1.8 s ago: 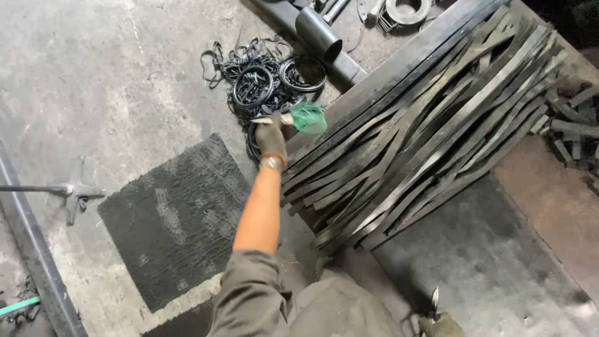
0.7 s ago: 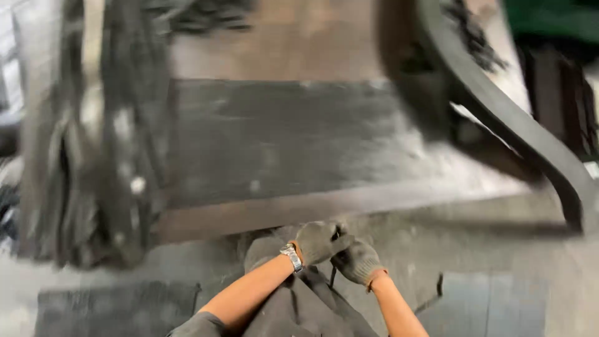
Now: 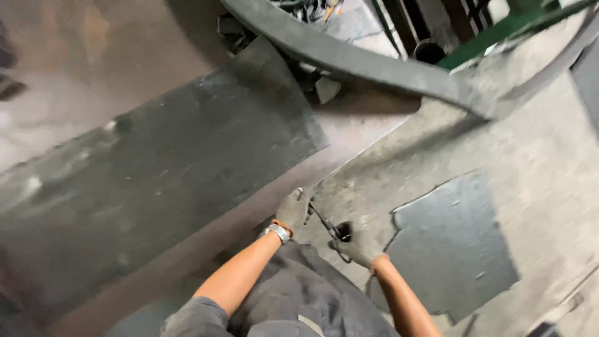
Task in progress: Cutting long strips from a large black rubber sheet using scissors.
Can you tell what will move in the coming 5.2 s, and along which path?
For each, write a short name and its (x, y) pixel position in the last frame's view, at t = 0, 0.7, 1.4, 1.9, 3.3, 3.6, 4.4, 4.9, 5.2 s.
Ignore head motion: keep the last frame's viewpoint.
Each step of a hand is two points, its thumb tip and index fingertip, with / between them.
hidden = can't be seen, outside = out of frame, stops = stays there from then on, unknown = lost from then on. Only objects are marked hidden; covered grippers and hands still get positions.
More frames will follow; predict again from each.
metal scissors with black handles: (330, 229) (372, 128) (344, 118) (343, 123) (338, 125) (327, 131) (327, 134) (312, 140) (318, 139)
large black rubber sheet: (150, 183) (150, 183) (244, 125) (256, 120) (253, 122) (252, 122) (249, 126) (245, 127) (243, 129)
left hand: (311, 188)/(312, 200) (306, 146)/(316, 148) (318, 140)/(320, 141) (321, 140)/(322, 142) (316, 142)/(319, 141) (318, 140)/(320, 138) (308, 148)/(297, 160) (307, 149)/(298, 159) (297, 154)/(285, 170)
right hand: (332, 242)/(341, 237) (378, 135)/(395, 132) (355, 120)/(367, 112) (351, 125)/(357, 122) (351, 127)/(355, 118) (338, 134)/(346, 125) (339, 131)/(342, 121) (324, 134)/(328, 131) (326, 136)/(330, 132)

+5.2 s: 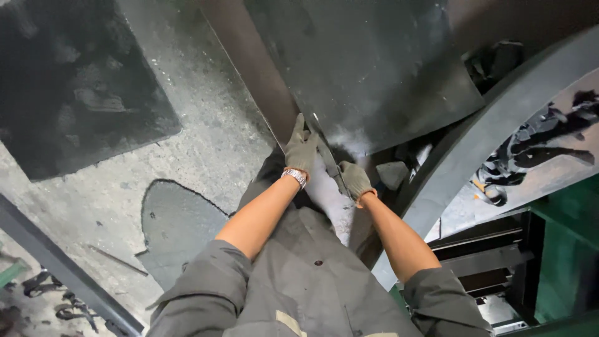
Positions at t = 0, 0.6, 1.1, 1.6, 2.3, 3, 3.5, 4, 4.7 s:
metal scissors with black handles: (331, 159) (332, 154) (329, 136) (330, 135) (325, 135) (317, 116) (313, 113) (304, 88) (303, 95)
large black rubber sheet: (360, 64) (370, 50) stops
long black rubber strip: (328, 159) (326, 159) (321, 150) (321, 144) (317, 143) (312, 133) (306, 125) (299, 114) (299, 113)
left hand: (317, 134)/(300, 115) (315, 132)/(298, 113) (313, 131)/(299, 112) (304, 112)/(290, 94) (302, 111)/(289, 93) (291, 81)/(275, 66) (286, 71)/(272, 68) (287, 76)/(276, 68) (275, 54)/(260, 39)
right hand: (334, 169)/(338, 173) (334, 169)/(338, 171) (332, 147)/(338, 149) (332, 147)/(335, 150) (327, 144)/(335, 147) (320, 128)/(325, 132) (317, 127)/(324, 131) (307, 105)/(317, 111) (306, 107)/(314, 112)

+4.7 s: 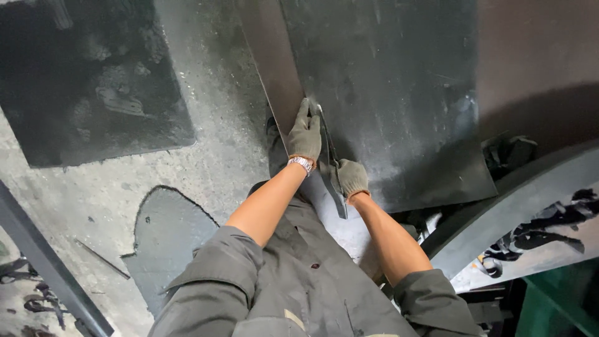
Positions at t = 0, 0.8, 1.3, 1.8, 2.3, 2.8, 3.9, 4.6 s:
metal scissors with black handles: (330, 150) (326, 126) (322, 125) (323, 126) (318, 103) (314, 108) (309, 79) (306, 50)
long black rubber strip: (328, 171) (320, 161) (318, 157) (317, 154) (311, 135) (310, 127) (303, 111) (300, 93)
left hand: (316, 116)/(303, 100) (316, 110)/(306, 93) (309, 88)/(294, 72) (307, 84)/(293, 70) (305, 75)/(289, 57) (302, 60)/(287, 41) (292, 25)/(278, 9) (290, 19)/(281, 9)
right hand: (332, 162)/(337, 166) (327, 142)/(333, 151) (324, 141)/(331, 150) (321, 137)/(330, 150) (317, 117)/(326, 127) (315, 122)/(323, 130) (306, 93)/(315, 105) (305, 65)/(312, 78)

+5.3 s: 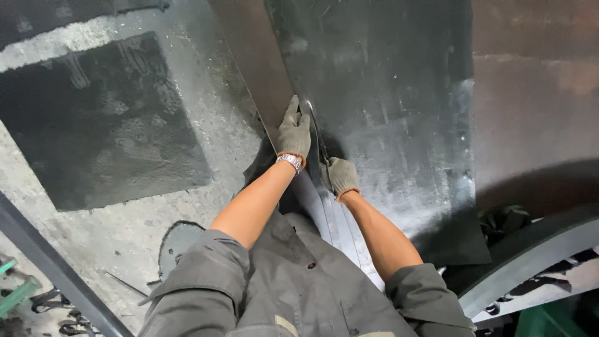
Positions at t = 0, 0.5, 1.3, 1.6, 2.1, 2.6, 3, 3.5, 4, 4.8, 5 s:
metal scissors with black handles: (321, 145) (318, 125) (316, 124) (316, 128) (311, 103) (307, 103) (302, 76) (302, 74) (298, 75) (296, 47) (297, 55)
long black rubber strip: (325, 195) (318, 184) (312, 168) (313, 168) (305, 152) (301, 141) (299, 122) (295, 105) (294, 107) (288, 90) (287, 89)
left hand: (305, 110)/(294, 98) (307, 115)/(295, 98) (298, 84)/(285, 72) (296, 82)/(288, 71) (295, 72)/(284, 58) (287, 54)/(275, 41) (286, 58)/(275, 39) (282, 30)/(267, 16) (275, 20)/(263, 3) (270, 11)/(264, 6) (270, 11)/(262, 3)
right hand: (320, 161)/(327, 165) (318, 141)/(325, 152) (318, 141)/(324, 146) (314, 136)/(322, 147) (310, 115)/(319, 124) (309, 115)/(317, 123) (299, 90)/(312, 104) (301, 85)/(312, 101) (299, 91)/(308, 100) (293, 61)/(303, 75) (294, 67)/(306, 82)

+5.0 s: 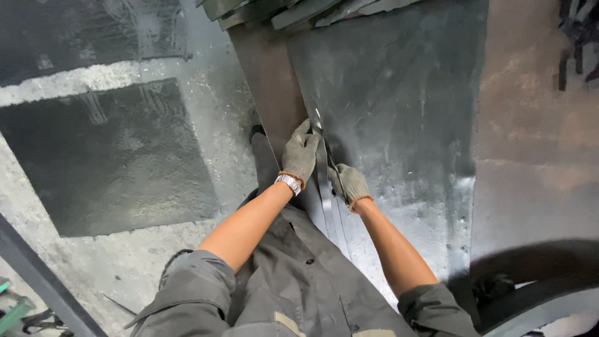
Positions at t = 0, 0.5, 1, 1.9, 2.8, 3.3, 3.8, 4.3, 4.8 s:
metal scissors with black handles: (329, 154) (325, 145) (322, 143) (321, 122) (316, 100) (315, 100) (316, 96) (314, 87) (311, 87)
long black rubber strip: (326, 198) (325, 196) (322, 189) (321, 178) (316, 165) (316, 163) (316, 158) stops
left hand: (316, 136)/(308, 121) (317, 126)/(307, 109) (310, 106)/(298, 91) (304, 79)/(291, 61) (301, 75)/(292, 61) (297, 49)/(286, 34) (295, 52)/(288, 39) (298, 57)/(290, 45) (295, 60)/(289, 50)
right hand: (327, 167)/(335, 175) (324, 157)/(330, 167) (322, 157)/(328, 163) (318, 134)/(325, 142) (313, 108)/(320, 122) (313, 113)/(320, 122) (311, 108)/(318, 120) (311, 98)/(319, 108) (309, 99)/(315, 108)

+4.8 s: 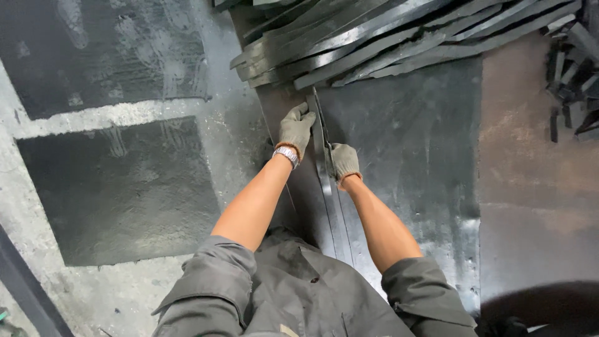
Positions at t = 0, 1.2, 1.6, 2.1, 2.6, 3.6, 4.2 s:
metal scissors with black handles: (324, 131) (380, 181) (380, 181) (380, 181) (377, 180) (320, 273) (351, 292)
large black rubber sheet: (408, 198) (408, 198) (408, 198) (408, 198) (408, 198) (401, 229) (409, 243)
long black rubber strip: (328, 192) (447, 112) (515, 48) outside outside hidden hidden
left hand: (313, 113)/(307, 103) (311, 190)/(319, 188) (251, 118)/(252, 119) outside (288, 35)/(274, 46) (327, 121)/(325, 127) (348, 152)/(342, 160)
right hand: (325, 145)/(329, 151) outside/(578, 37) unknown

